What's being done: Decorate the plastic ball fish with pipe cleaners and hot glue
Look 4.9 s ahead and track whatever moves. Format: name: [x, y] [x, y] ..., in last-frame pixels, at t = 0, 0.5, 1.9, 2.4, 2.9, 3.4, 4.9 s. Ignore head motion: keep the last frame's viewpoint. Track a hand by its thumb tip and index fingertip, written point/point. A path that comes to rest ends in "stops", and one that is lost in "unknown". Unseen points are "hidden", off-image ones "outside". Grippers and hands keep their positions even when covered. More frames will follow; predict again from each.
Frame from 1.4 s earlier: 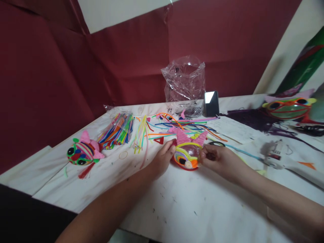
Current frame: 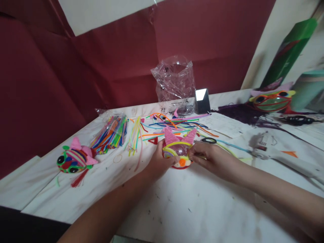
left hand: [179, 159]/[171, 140] [176, 157]/[170, 140] [181, 162]/[170, 140] [168, 151]/[170, 140] [168, 151]/[169, 139] [171, 151]/[169, 140] [184, 161]/[164, 136]

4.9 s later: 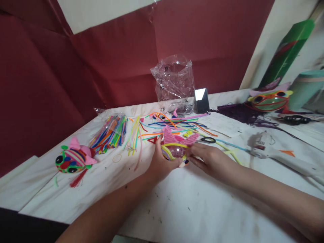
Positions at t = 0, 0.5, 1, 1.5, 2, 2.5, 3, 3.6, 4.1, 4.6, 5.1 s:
clear plastic ball fish with pink fins: [176, 148] [176, 149] [176, 149] [177, 149] [177, 149] [176, 148] [176, 149] [175, 148] [175, 150] [168, 145] [173, 148]
long yellow pipe cleaner: hidden hidden hidden hidden hidden hidden hidden hidden hidden [196, 128] [205, 137]
left hand: [183, 161]/[164, 136] [183, 160]/[165, 136] [183, 161]/[166, 137] [183, 162]/[167, 136] [184, 161]/[168, 136] [183, 158]/[170, 138] [182, 159]/[169, 139] [183, 160]/[168, 140] [183, 158]/[166, 134] [175, 149]/[154, 131] [183, 157]/[159, 133]
right hand: [189, 155]/[188, 160] [190, 151]/[185, 153] [190, 152]/[188, 156] [190, 152]/[189, 157] [189, 151]/[188, 154] [191, 149]/[190, 153] [190, 149]/[192, 154] [192, 149]/[193, 148] [190, 154]/[186, 149] [194, 147]/[191, 145] [179, 155]/[176, 144]

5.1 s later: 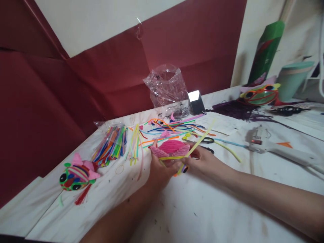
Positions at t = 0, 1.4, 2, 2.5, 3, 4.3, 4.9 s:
clear plastic ball fish with pink fins: [172, 154] [179, 154] [179, 154] [179, 153] [177, 153] [172, 155] [173, 156]
long yellow pipe cleaner: [200, 140] [201, 143] [200, 143] [202, 144] [201, 145] [191, 139] [205, 140]
left hand: [182, 162]/[157, 140] [177, 163]/[165, 146] [176, 162]/[164, 145] [174, 163]/[164, 144] [177, 162]/[164, 145] [178, 160]/[158, 141] [182, 163]/[160, 141]
right hand: [178, 160]/[175, 149] [185, 153]/[182, 153] [185, 152]/[181, 153] [186, 153]/[184, 154] [185, 153]/[182, 154] [185, 150]/[184, 149] [183, 157]/[187, 155]

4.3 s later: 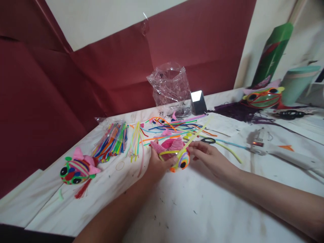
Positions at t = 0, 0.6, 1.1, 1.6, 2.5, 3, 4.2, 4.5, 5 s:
clear plastic ball fish with pink fins: [173, 153] [175, 153] [175, 154] [179, 151] [179, 150] [175, 151] stops
long yellow pipe cleaner: [193, 138] [207, 139] [211, 141] [207, 139] [208, 140] [214, 137] [210, 142] [207, 139] [209, 139]
right hand: [187, 148]/[186, 148] [185, 155]/[189, 154] [186, 153]/[189, 155] [189, 148]/[192, 150] [189, 149]/[194, 152] [186, 152]/[191, 154] stops

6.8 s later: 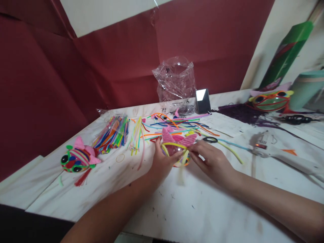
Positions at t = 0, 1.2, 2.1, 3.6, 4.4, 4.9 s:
long yellow pipe cleaner: [182, 169] [166, 143] [165, 138] [204, 140] [160, 153] [165, 147]
left hand: [185, 152]/[165, 135] [174, 144]/[163, 137] [185, 155]/[166, 136] [183, 152]/[164, 135] [188, 158]/[164, 135] [180, 149]/[168, 138]

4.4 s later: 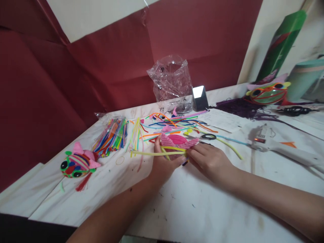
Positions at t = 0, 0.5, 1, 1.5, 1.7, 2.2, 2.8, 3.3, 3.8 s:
long yellow pipe cleaner: [158, 154] [163, 147] [165, 146] [165, 147] [165, 147] [166, 147] [163, 146] [165, 144] [157, 150]
left hand: [186, 157]/[162, 135] [177, 148]/[165, 138] [172, 144]/[166, 138] [175, 147]/[166, 137] [176, 147]/[165, 137] [176, 147]/[166, 137] [179, 150]/[170, 140] [183, 155]/[171, 139] [184, 153]/[169, 135]
right hand: [189, 155]/[190, 159] [188, 153]/[188, 157] [185, 148]/[186, 144] stops

